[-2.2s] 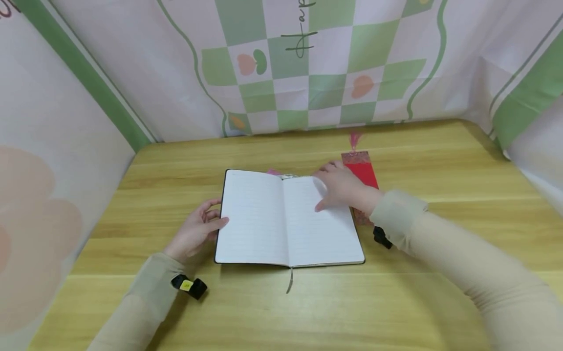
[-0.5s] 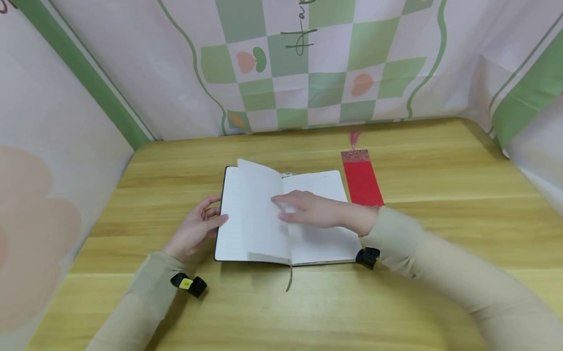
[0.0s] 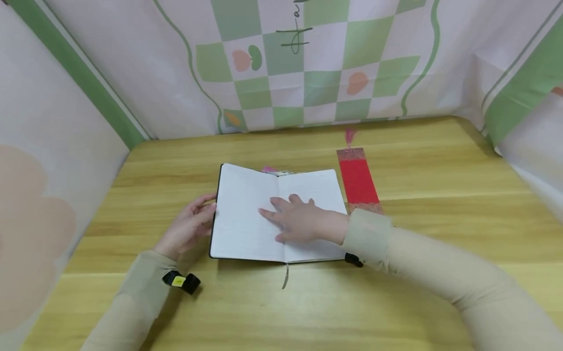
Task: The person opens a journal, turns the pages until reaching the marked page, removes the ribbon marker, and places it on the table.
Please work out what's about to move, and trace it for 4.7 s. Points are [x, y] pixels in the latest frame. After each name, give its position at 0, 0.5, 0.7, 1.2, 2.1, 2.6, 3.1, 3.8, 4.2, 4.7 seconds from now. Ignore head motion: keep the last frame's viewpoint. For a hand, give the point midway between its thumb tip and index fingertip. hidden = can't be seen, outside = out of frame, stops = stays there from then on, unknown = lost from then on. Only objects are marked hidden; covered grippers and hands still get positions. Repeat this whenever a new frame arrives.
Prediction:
right hand: [278, 224] [303, 210] [314, 197] [326, 186] [334, 176] [322, 169] [286, 211] [278, 226] [310, 204] [332, 186]

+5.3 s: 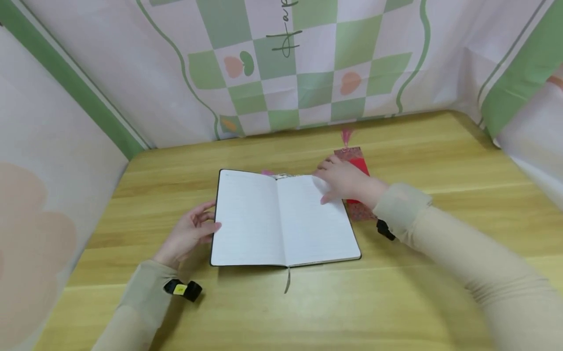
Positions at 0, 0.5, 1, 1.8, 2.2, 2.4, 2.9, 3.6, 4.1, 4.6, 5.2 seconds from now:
right hand: [329, 188] [333, 189] [336, 179] [306, 181] [285, 214] [278, 222] unknown

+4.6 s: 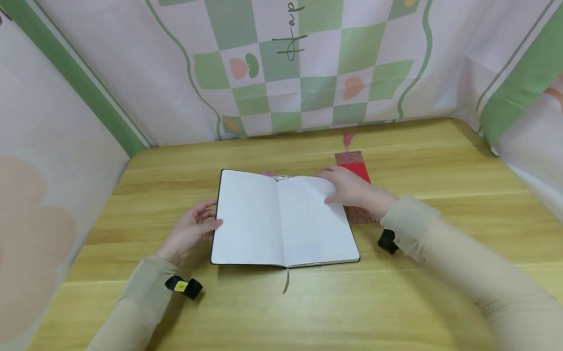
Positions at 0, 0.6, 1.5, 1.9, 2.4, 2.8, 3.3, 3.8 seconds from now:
cream bookmark with patterned ends: hidden hidden [298, 221] [298, 221] [298, 221] [298, 221] [296, 220] [307, 209]
right hand: [332, 189] [337, 181] [285, 219] [276, 232] [283, 211] [328, 181] [313, 197] [322, 186]

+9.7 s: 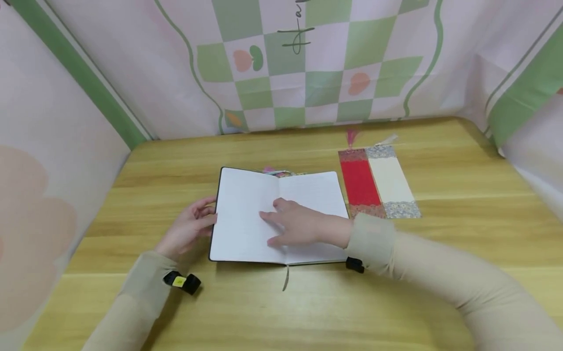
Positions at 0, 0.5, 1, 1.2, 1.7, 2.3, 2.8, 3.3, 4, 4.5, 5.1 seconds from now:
right hand: [276, 228] [277, 228] [310, 205] [319, 195] [326, 188] [326, 193] [338, 179] [307, 182] [275, 219] [276, 221] [321, 191]

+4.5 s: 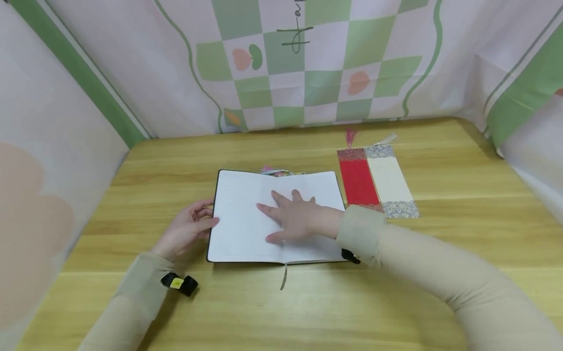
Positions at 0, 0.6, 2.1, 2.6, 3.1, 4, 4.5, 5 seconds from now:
right hand: [275, 220] [320, 190] [337, 189] [340, 178] [305, 183] [265, 226] [294, 188] [324, 177]

